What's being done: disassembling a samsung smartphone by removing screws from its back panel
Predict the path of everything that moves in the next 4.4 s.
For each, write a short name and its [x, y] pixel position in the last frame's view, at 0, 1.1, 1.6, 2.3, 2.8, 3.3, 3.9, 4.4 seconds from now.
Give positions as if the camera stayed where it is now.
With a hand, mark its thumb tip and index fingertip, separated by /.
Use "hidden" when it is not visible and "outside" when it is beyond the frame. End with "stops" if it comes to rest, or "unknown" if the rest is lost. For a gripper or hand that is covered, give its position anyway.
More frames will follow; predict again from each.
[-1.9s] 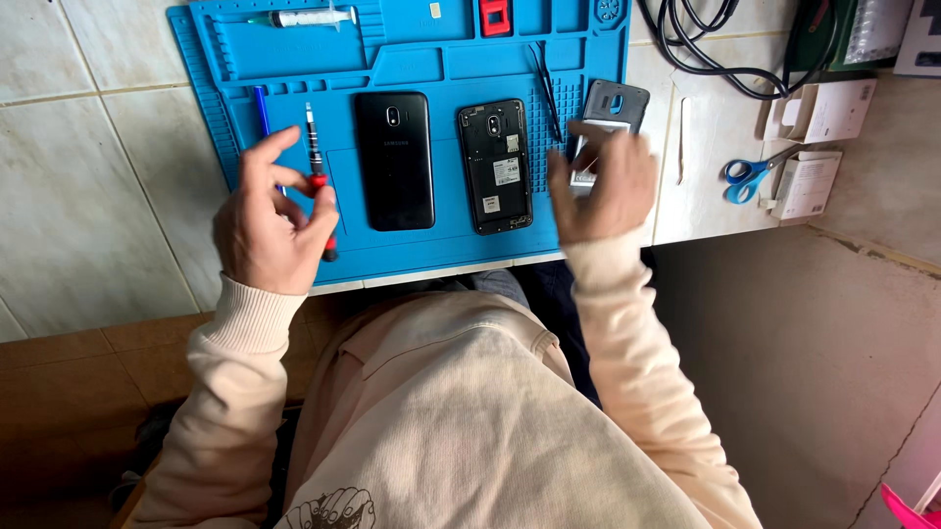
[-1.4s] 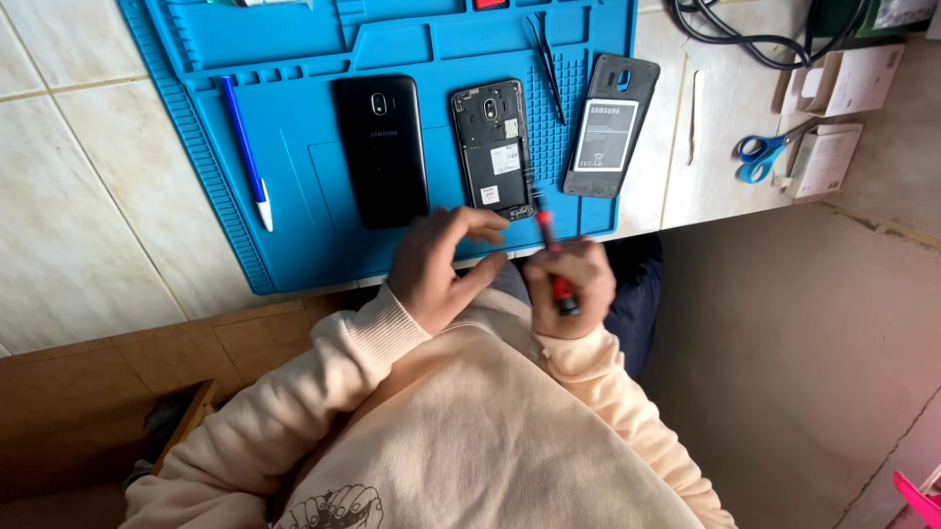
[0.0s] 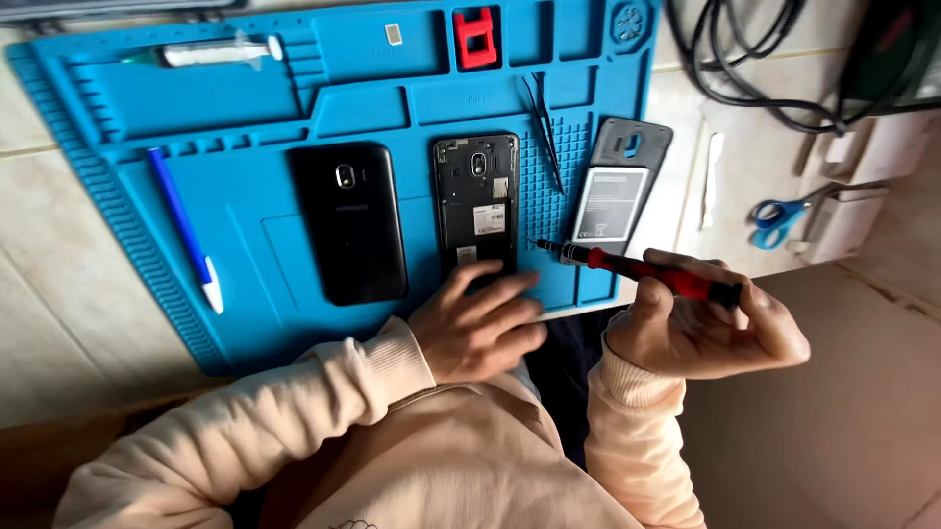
red and black precision screwdriver: [635, 269] [606, 188] [604, 168] [599, 163] [598, 161] [600, 161] [586, 159] [547, 149]
left hand: [528, 329]/[532, 333] [486, 251]/[488, 235] [485, 251]/[485, 238] [485, 250]/[486, 237] [487, 249]/[486, 236] [487, 251]/[485, 237] [486, 250]/[487, 239] [488, 248]/[480, 244]
right hand: [663, 293]/[744, 292] [632, 193]/[654, 193] [626, 170]/[647, 175] [620, 157]/[642, 162] [619, 153]/[643, 158] [620, 151]/[642, 157] [599, 155]/[631, 157] [561, 128]/[574, 143]

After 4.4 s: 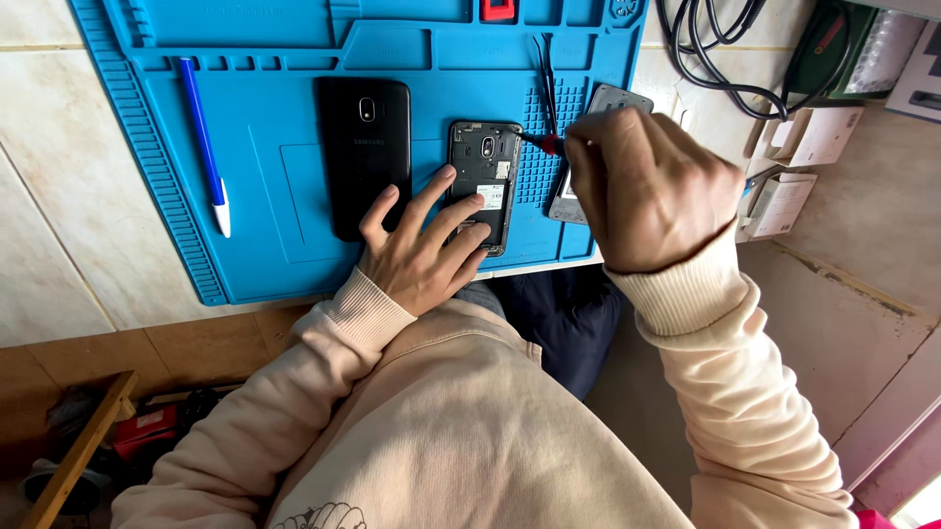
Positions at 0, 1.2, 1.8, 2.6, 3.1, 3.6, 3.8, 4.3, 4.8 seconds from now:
red and black precision screwdriver: [560, 147] [567, 152] [577, 150] [581, 152] [579, 151] [576, 149] [583, 151] stops
right hand: [577, 127]/[588, 143] [525, 171]/[588, 148] [530, 177]/[598, 119] [547, 147]/[622, 123] [610, 162]/[609, 126] [558, 130]/[605, 128] [570, 160]/[616, 117] [601, 159]/[611, 125] [586, 143]/[620, 116]

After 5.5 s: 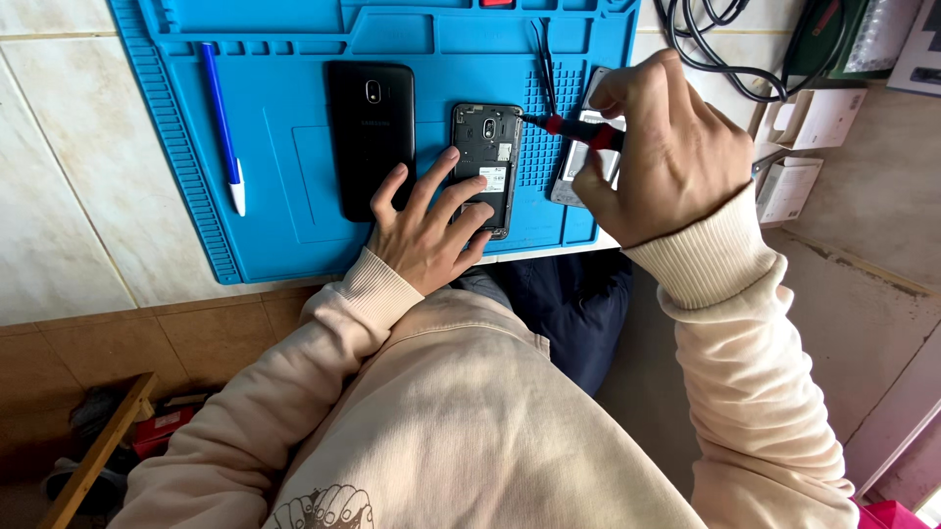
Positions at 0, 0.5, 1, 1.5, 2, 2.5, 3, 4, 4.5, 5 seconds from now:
red and black precision screwdriver: [578, 131] [578, 126] [579, 124] [578, 123] [583, 125] [583, 126] [580, 125] [650, 120] [629, 128] [603, 148]
right hand: [600, 152]/[616, 99] [557, 111]/[622, 93] [610, 150]/[613, 104] [579, 108]/[608, 102] [554, 133]/[615, 92] [595, 158]/[611, 98] [591, 120]/[609, 112] [644, 108]/[684, 123] [632, 142]/[679, 142] [622, 153]/[642, 149]

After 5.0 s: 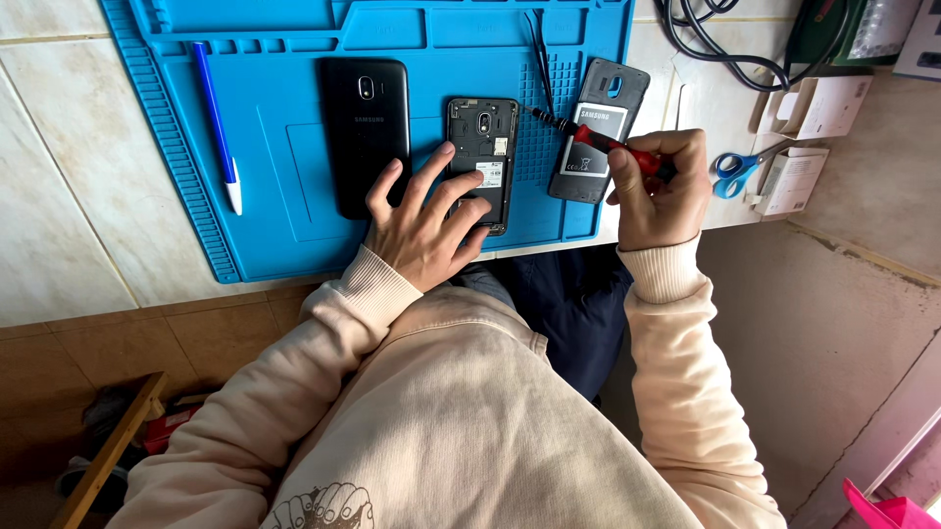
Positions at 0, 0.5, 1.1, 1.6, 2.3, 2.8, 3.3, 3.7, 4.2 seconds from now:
red and black precision screwdriver: [601, 143] [596, 147] [607, 145] [576, 84] [568, 50] [570, 59] [578, 76] [582, 85] [580, 113]
left hand: [485, 223]/[480, 208] [485, 222]/[480, 208] [485, 221]/[480, 209] [483, 217]/[477, 211] [484, 218]/[477, 211] [485, 218]/[478, 211] [485, 219]/[477, 212] [481, 206]/[472, 214] [495, 29]/outside
right hand: [620, 148]/[641, 143] [611, 149]/[632, 148] [640, 146]/[645, 152] [598, 88]/[609, 104] [571, 65]/[600, 68] [585, 64]/[597, 71] [585, 87]/[608, 92] [610, 83]/[613, 95] [609, 109]/[607, 117]

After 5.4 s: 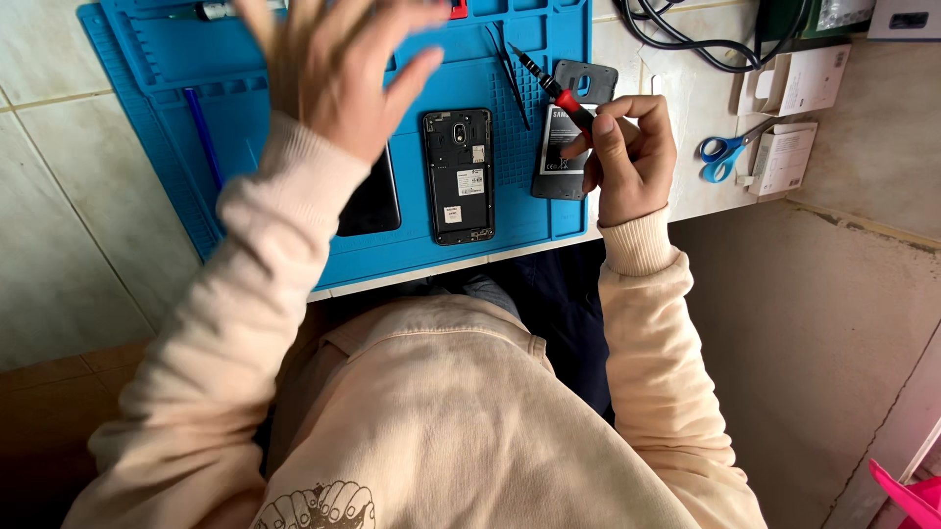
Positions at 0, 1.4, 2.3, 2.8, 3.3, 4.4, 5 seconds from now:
red and black precision screwdriver: [578, 115] [560, 113] [545, 112] [538, 112] [490, 122] [475, 123] [482, 130]
right hand: [602, 114]/[606, 122] [587, 109]/[611, 104] [567, 101]/[593, 98] [555, 104]/[585, 98] [480, 106]/[521, 121] [446, 132]/[501, 110] [489, 111]/[494, 110]

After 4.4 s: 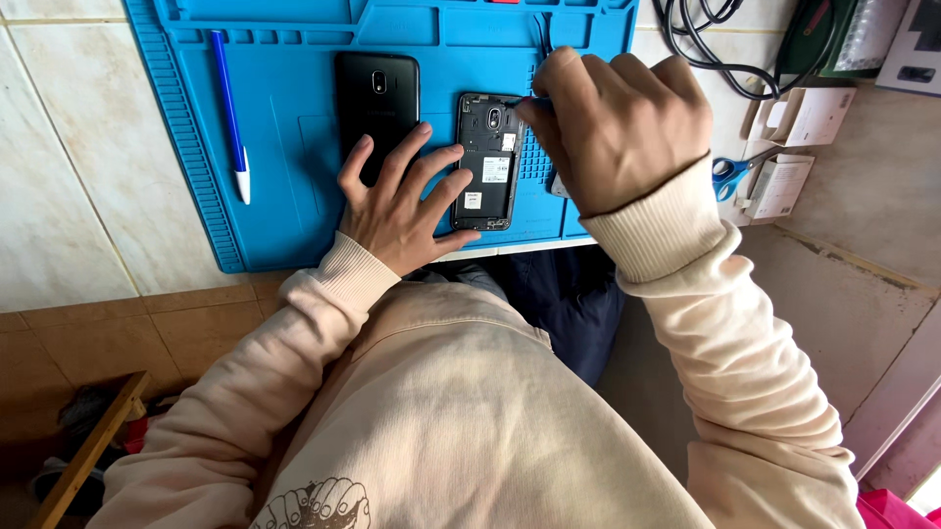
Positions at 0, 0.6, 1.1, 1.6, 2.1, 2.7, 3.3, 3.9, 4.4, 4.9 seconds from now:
red and black precision screwdriver: [535, 106] [537, 114] [540, 112] [540, 113] [553, 109] stops
right hand: [507, 111]/[560, 97] [549, 96]/[553, 96] [556, 98]/[561, 102] [559, 99]/[557, 94] [564, 107]/[558, 84] [555, 162]/[560, 40] [528, 111]/[565, 80] [570, 144]/[553, 72] [530, 130]/[561, 70] [567, 107]/[560, 80]

